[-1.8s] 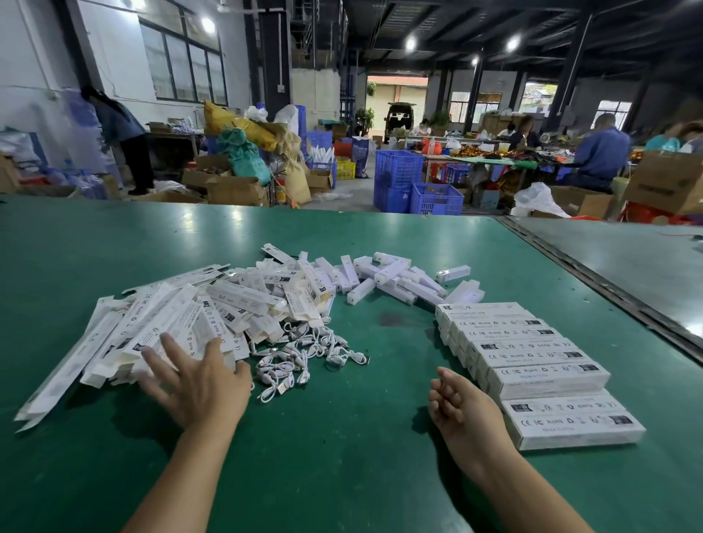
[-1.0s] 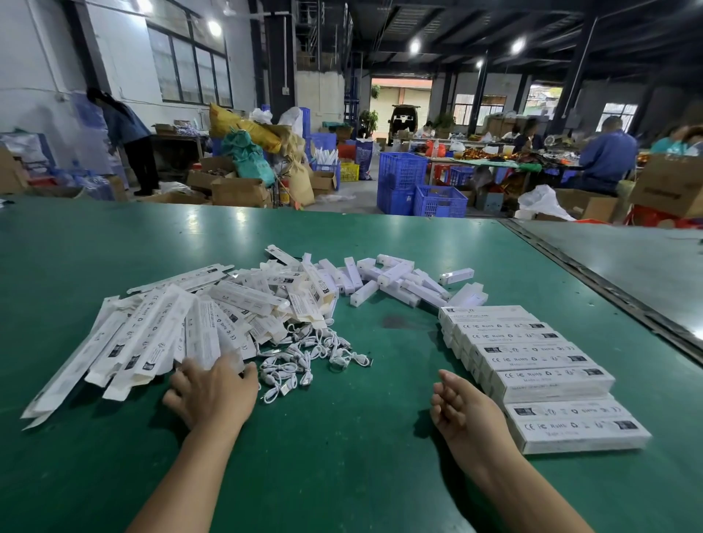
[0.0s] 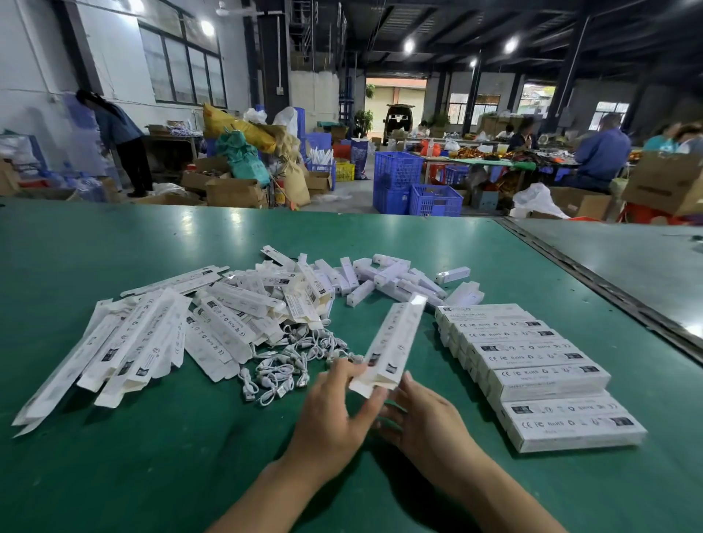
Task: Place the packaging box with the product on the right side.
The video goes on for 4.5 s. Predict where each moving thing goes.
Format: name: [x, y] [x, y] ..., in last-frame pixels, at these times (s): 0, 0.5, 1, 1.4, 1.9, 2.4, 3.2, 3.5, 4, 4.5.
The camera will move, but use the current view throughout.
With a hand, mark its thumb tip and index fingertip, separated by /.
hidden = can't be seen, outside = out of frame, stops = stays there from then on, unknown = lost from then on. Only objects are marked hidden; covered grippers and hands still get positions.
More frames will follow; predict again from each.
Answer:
long white printed packaging box: [391, 344] [410, 334] [346, 367] [338, 386] [374, 345] [374, 354] [356, 353] stops
left hand: [386, 390]/[371, 377] [399, 414]/[395, 381] [312, 342]/[322, 332] [307, 346]/[327, 339] [356, 360]/[333, 331] [396, 410]/[386, 355] [375, 391]/[370, 365] [374, 391]/[369, 368] [373, 387]/[371, 367] [373, 389]/[371, 360]
right hand: [393, 374]/[363, 373] [417, 361]/[370, 372] [373, 399]/[365, 393] [363, 415]/[365, 408] [402, 372]/[383, 376] [405, 367]/[387, 386] [390, 406]/[382, 401] [378, 409]/[379, 403] [385, 400]/[384, 389] [387, 403]/[385, 398]

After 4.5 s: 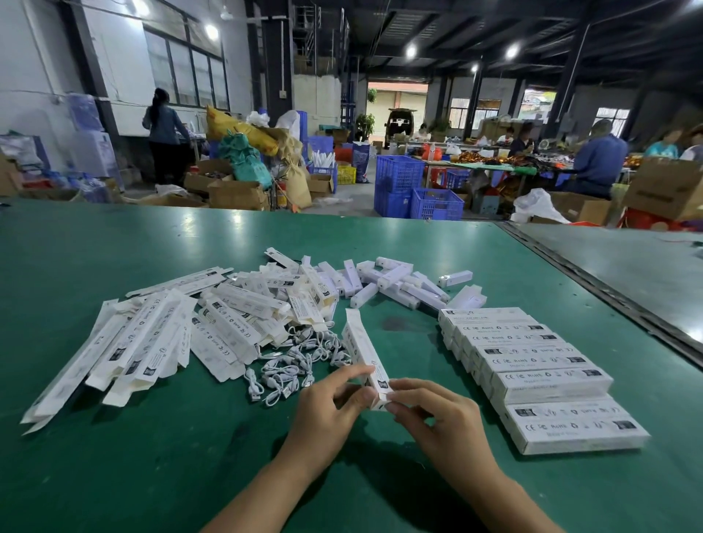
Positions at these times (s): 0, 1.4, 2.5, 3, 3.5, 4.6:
long white printed packaging box: [366, 357] [344, 372] [275, 347] [279, 346] [280, 344] [295, 344]
small white rectangular light bar: [364, 296] [364, 296] [364, 296] [367, 298] [382, 316] [384, 346]
left hand: [380, 390]/[377, 362] [372, 391]/[369, 385] [301, 337]/[301, 336] [304, 337]/[304, 338] [306, 337]/[302, 344] [319, 344]/[325, 350]
right hand: [392, 404]/[390, 399] [381, 418]/[377, 397] [342, 325]/[345, 305] [357, 321]/[361, 321] [399, 323]/[394, 326] [398, 353]/[424, 369]

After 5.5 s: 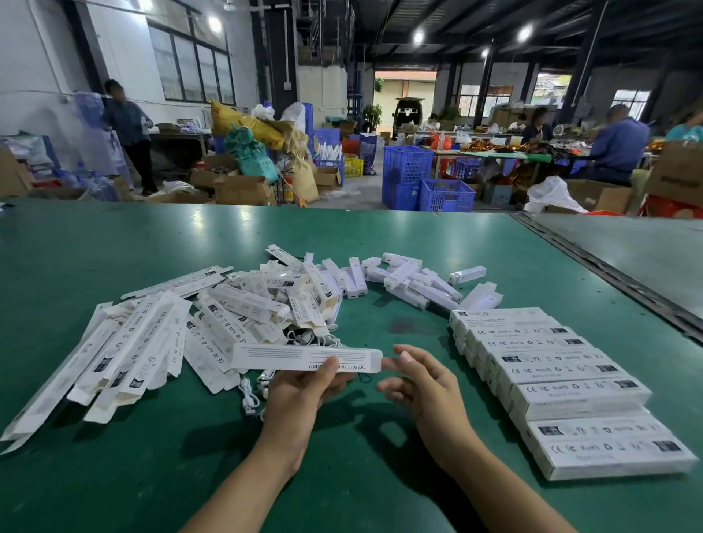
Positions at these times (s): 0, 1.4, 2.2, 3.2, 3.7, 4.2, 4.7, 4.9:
long white printed packaging box: [305, 358] [272, 352] [272, 353] [296, 355] [301, 354] [309, 344] [330, 334] [340, 339]
coiled white USB cable: hidden [371, 379] [376, 390] [368, 365] hidden hidden hidden hidden
left hand: [332, 362]/[335, 354] [300, 347]/[304, 354] [301, 349]/[306, 358] [324, 360]/[325, 358] [330, 362]/[330, 356] [323, 357]/[310, 335] [344, 365]/[331, 327] [358, 377]/[347, 335]
right hand: [398, 355]/[389, 351] [360, 390]/[380, 390] [371, 403]/[367, 373] [362, 374]/[375, 340] [360, 373]/[372, 352] [350, 384]/[355, 375] [354, 376]/[367, 380] [359, 373]/[374, 377]

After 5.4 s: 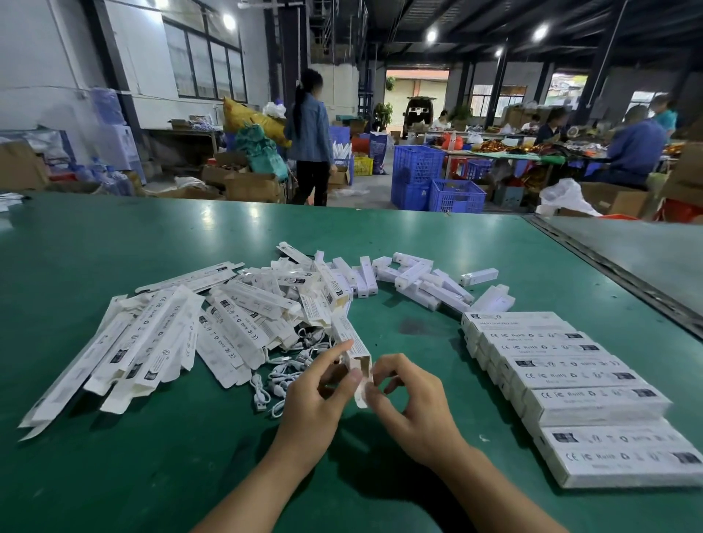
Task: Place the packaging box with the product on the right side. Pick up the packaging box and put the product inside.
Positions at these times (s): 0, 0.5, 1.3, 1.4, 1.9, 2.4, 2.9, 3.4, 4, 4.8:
long white printed packaging box: [349, 345] [346, 344] [349, 345] [349, 345] [353, 349] [388, 348] [579, 411] [589, 433] [639, 440] [627, 426]
left hand: [362, 372]/[360, 340] [351, 368]/[357, 349] [350, 369]/[363, 349] [356, 370]/[363, 350] [363, 378]/[369, 366] [370, 386]/[380, 354] [357, 383]/[351, 339] [352, 381]/[347, 340] [348, 381]/[344, 343] [342, 379]/[343, 349]
right hand: [368, 383]/[372, 377] [357, 394]/[354, 371] [370, 374]/[369, 368] [370, 374]/[370, 370] [368, 376]/[377, 367] [377, 373]/[359, 387] [486, 393]/[480, 400] [490, 413]/[493, 419] [550, 418]/[515, 402] [570, 418]/[518, 395]

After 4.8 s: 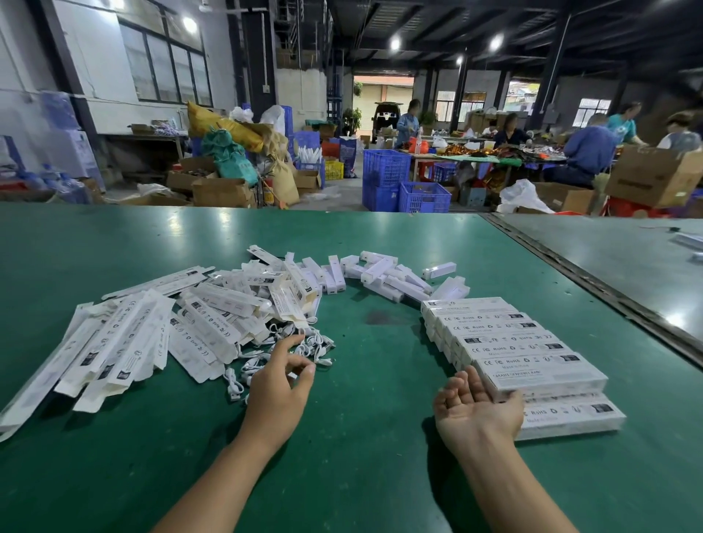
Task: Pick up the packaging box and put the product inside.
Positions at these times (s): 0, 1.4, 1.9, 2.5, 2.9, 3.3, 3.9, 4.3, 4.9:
long white printed packaging box: [192, 349] [186, 346] [199, 338] [372, 334] [358, 323] [305, 372] [304, 386] [345, 342] [327, 342]
left hand: [310, 366]/[310, 338] [229, 363]/[218, 374] [209, 347]/[201, 354] [344, 372]/[335, 376] [369, 394]/[364, 380] [271, 326]/[285, 316] [280, 342]/[295, 340] [357, 382]/[324, 319] [366, 396]/[350, 342]
right hand: [509, 384]/[465, 367] [483, 369]/[443, 376] [471, 362]/[435, 374] [371, 357]/[351, 356] [368, 367]/[351, 365] [333, 407]/[322, 394] [334, 412]/[328, 394] [361, 375]/[377, 370] [373, 377]/[359, 382]

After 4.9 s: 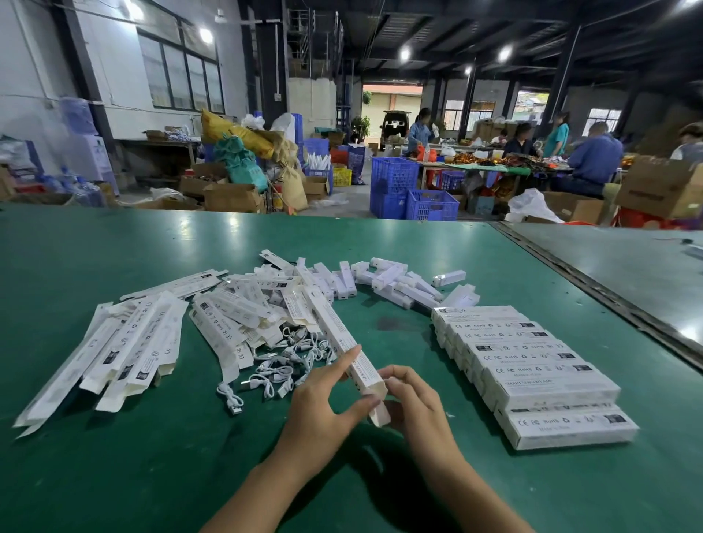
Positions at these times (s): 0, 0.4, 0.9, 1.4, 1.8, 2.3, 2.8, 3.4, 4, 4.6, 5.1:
long white printed packaging box: [344, 346] [343, 348] [343, 354] [347, 353] [342, 351] [345, 348] [371, 347] [329, 375] [288, 354] [273, 347] [272, 346]
small white rectangular light bar: [389, 276] [389, 276] [389, 276] [389, 276] [389, 276] [389, 276] [389, 276] [389, 276] [389, 276] [385, 276] [357, 296]
left hand: [380, 400]/[365, 347] [368, 390]/[361, 345] [370, 391]/[367, 368] [359, 384]/[365, 361] [356, 383]/[362, 361] [376, 403]/[369, 371] [357, 372]/[366, 361] [329, 359]/[336, 362] [304, 351]/[305, 344] [284, 342]/[295, 343] [286, 342]/[288, 336]
right hand: [386, 382]/[372, 387] [366, 401]/[370, 399] [372, 410]/[363, 393] [376, 392]/[377, 380] [380, 390]/[370, 381] [375, 400]/[373, 396] [382, 401]/[377, 358] [372, 404]/[367, 391] [364, 351]/[369, 323] [384, 272]/[405, 265] [362, 281]/[388, 276]

